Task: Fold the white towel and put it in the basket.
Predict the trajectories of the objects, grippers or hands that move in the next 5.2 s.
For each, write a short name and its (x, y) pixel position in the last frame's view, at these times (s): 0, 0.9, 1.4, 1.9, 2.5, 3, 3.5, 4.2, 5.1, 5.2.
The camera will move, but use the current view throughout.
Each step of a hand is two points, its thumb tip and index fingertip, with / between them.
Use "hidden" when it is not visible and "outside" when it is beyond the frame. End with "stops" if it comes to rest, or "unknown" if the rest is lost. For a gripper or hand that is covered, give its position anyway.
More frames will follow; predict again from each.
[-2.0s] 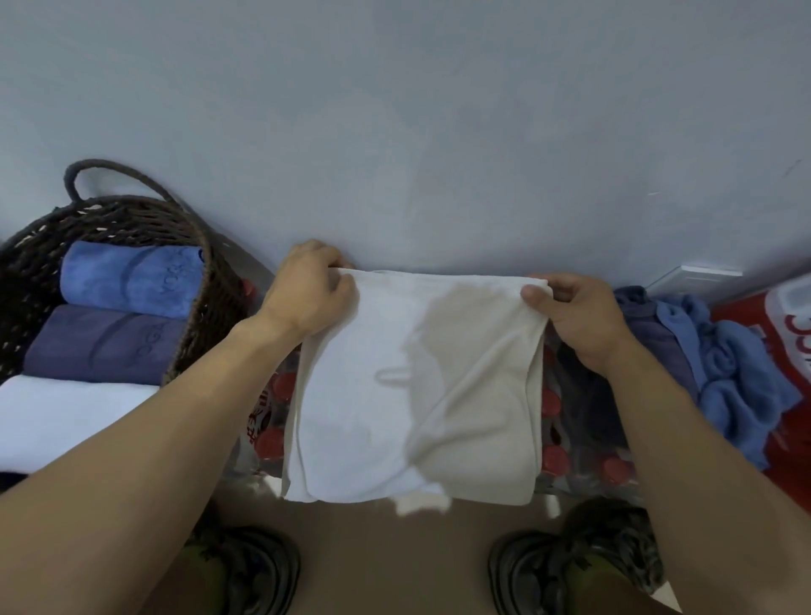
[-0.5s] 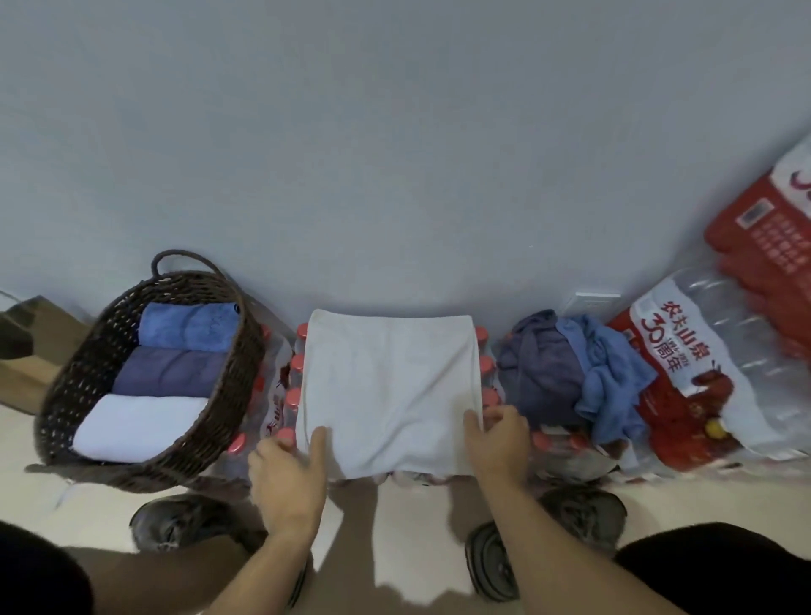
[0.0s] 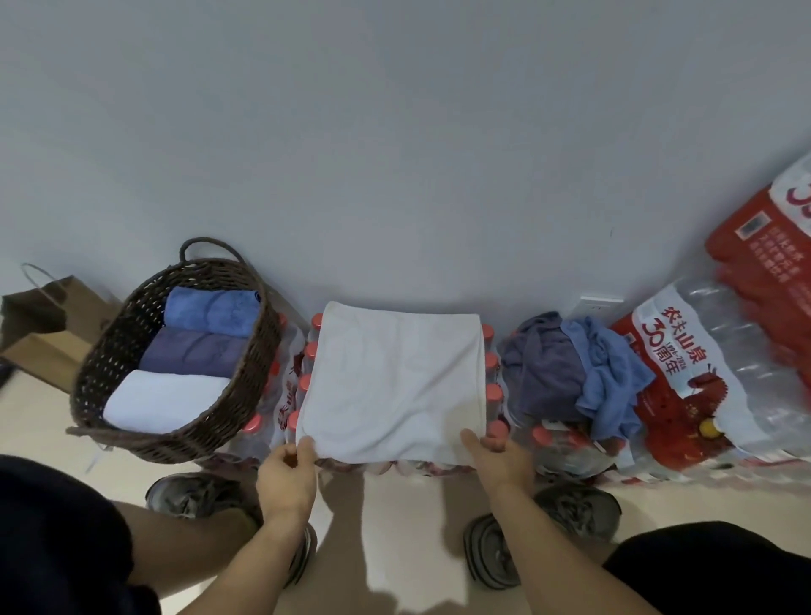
white towel: (394, 384) (395, 394) (393, 393) (401, 394) (399, 381) (400, 344) (403, 273) (392, 389) (396, 376) (396, 378)
left hand: (307, 438)/(311, 462) (302, 439)/(291, 447) (291, 454)/(294, 459) (310, 451)/(310, 432) (297, 358)/(305, 369) (288, 245)/(286, 265) (278, 217)/(289, 244) (295, 428)/(296, 435) (324, 327)/(313, 333) (327, 330)/(314, 330)
right hand: (465, 431)/(476, 449) (481, 474)/(484, 466) (474, 470)/(475, 474) (489, 444)/(495, 446) (494, 418)/(492, 419) (526, 269)/(513, 277) (554, 225)/(543, 244) (479, 452)/(482, 461) (469, 341)/(479, 360) (468, 340)/(484, 361)

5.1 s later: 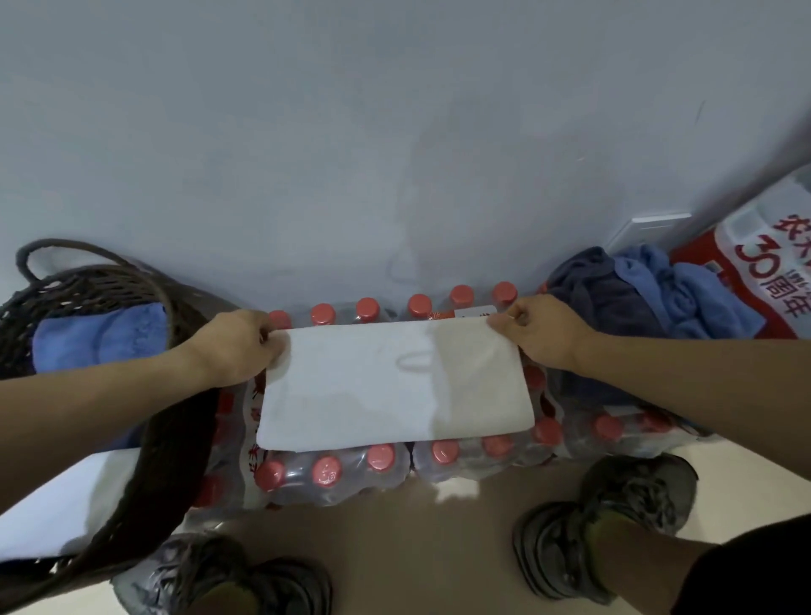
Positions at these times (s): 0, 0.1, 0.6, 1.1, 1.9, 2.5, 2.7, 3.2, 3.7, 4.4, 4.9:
white towel: (395, 383) (396, 383) (396, 390) (405, 394) (459, 371) (446, 417) (411, 378) (383, 387) (377, 393) (427, 386) (476, 398)
left hand: (282, 333)/(266, 347) (288, 335)/(269, 339) (293, 364)/(292, 353) (300, 360)/(281, 376) (429, 416)/(455, 364) (455, 291)/(465, 336) (434, 321)/(439, 336) (361, 370)/(356, 346) (364, 388)/(329, 398) (407, 369)/(426, 333) (425, 348)/(400, 331)
right hand: (488, 314)/(505, 337) (486, 312)/(512, 335) (464, 337)/(488, 331) (485, 340)/(489, 350) (526, 334)/(541, 330) (457, 334)/(474, 322) (407, 399)/(409, 357) (399, 428)/(389, 363) (389, 441)/(370, 378) (434, 400)/(404, 326) (506, 327)/(504, 328)

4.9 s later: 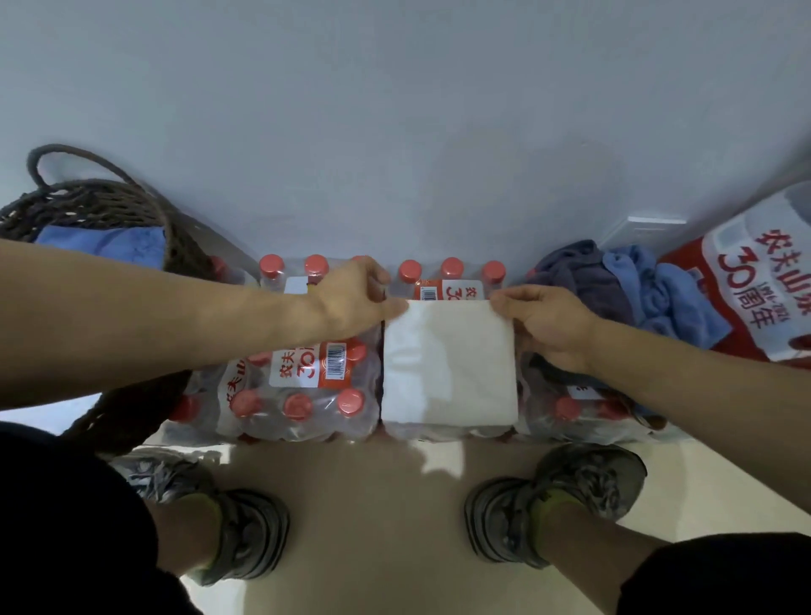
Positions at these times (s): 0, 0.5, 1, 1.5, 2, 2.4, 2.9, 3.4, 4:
white towel: (449, 363) (450, 361) (454, 356) (453, 344) (451, 339) (448, 341) (454, 342) (453, 345) (452, 331)
left hand: (407, 308)/(386, 290) (435, 419)/(427, 373) (416, 408)/(431, 364) (425, 378)/(424, 341) (435, 328)/(417, 323) (431, 320)/(403, 340) (445, 350)/(430, 337) (447, 339)/(430, 338) (461, 310)/(440, 287)
right hand: (488, 300)/(486, 302) (477, 439)/(460, 376) (494, 397)/(481, 372) (487, 369)/(487, 346) (490, 319)/(486, 352) (482, 314)/(510, 354) (495, 310)/(499, 353) (492, 316)/(509, 362) (437, 344)/(467, 235)

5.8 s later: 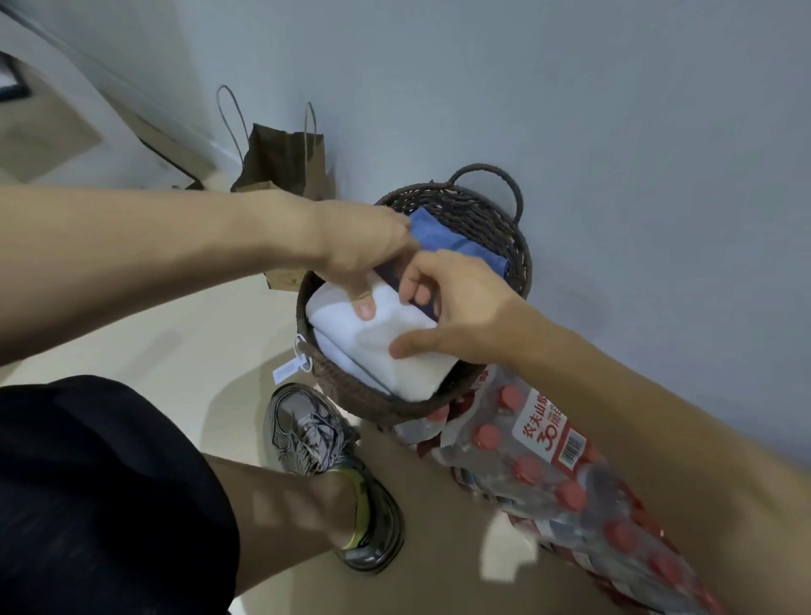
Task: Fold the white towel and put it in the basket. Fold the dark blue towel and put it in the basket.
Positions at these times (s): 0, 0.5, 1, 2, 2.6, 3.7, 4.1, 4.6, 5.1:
white towel: (380, 336) (374, 352) (404, 361) hidden hidden (583, 474) stops
right hand: (387, 356)/(404, 303) (402, 397)/(403, 319) (424, 353)/(433, 322) outside outside outside outside outside outside

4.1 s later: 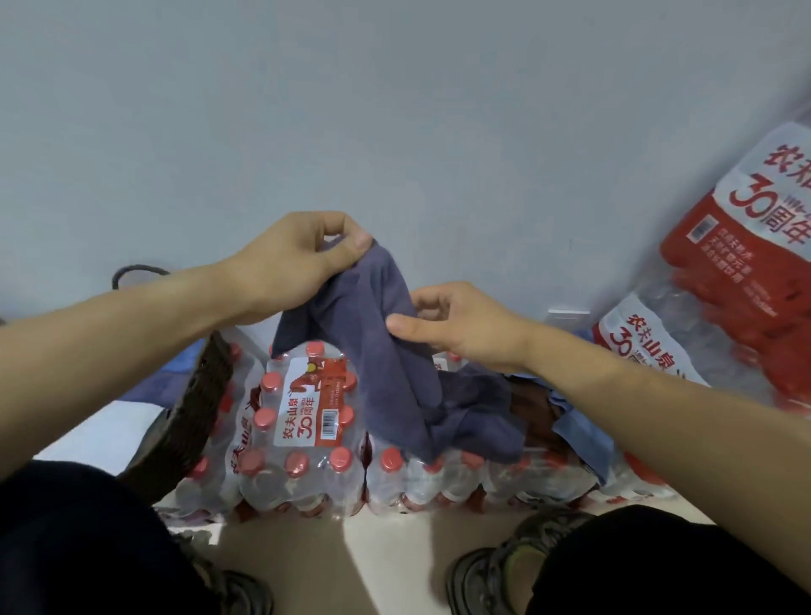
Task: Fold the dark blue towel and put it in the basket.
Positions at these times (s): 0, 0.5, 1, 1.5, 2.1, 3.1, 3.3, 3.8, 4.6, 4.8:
dark blue towel: (387, 361) (330, 349) (318, 347) (326, 383) (303, 403) (400, 402) (402, 406) (403, 400) (373, 418) (373, 421)
left hand: (372, 236)/(369, 264) (283, 272)/(224, 312) (263, 231)/(252, 247) (327, 302)/(312, 313) (310, 340)/(284, 348) (398, 332)/(399, 357) (393, 333)/(381, 370) (388, 336)/(376, 353) (340, 317)/(312, 350) (295, 331)/(261, 361)
right hand: (388, 323)/(388, 327) (373, 274)/(392, 284) (393, 303)/(403, 313) (371, 321)/(375, 312) (418, 431)/(425, 420) (385, 279)/(380, 326) (403, 388)/(407, 370) (434, 363)/(437, 371) (460, 414)/(456, 402) (457, 394)/(452, 383)

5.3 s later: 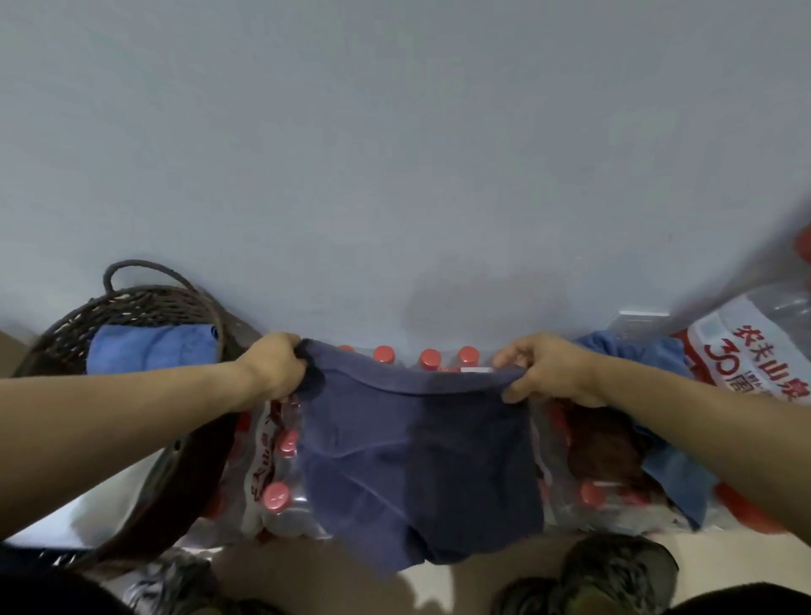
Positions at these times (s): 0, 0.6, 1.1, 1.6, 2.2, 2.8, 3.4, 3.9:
dark blue towel: (416, 457) (412, 452) (414, 448) (419, 448) (409, 458) (405, 464) (404, 445) (406, 461)
left hand: (298, 360)/(299, 364) (304, 364)/(303, 367) (315, 369)/(286, 347) (325, 502)/(302, 528) (341, 502)/(339, 528) (299, 434)/(306, 449) (327, 503)/(306, 522) (356, 447)/(339, 453)
right hand: (504, 400)/(496, 374) (493, 367)/(493, 364) (494, 387)/(519, 362) (506, 450)/(513, 429) (521, 519)/(532, 528) (543, 424)/(546, 457) (417, 529)/(436, 486) (461, 413)/(470, 424)

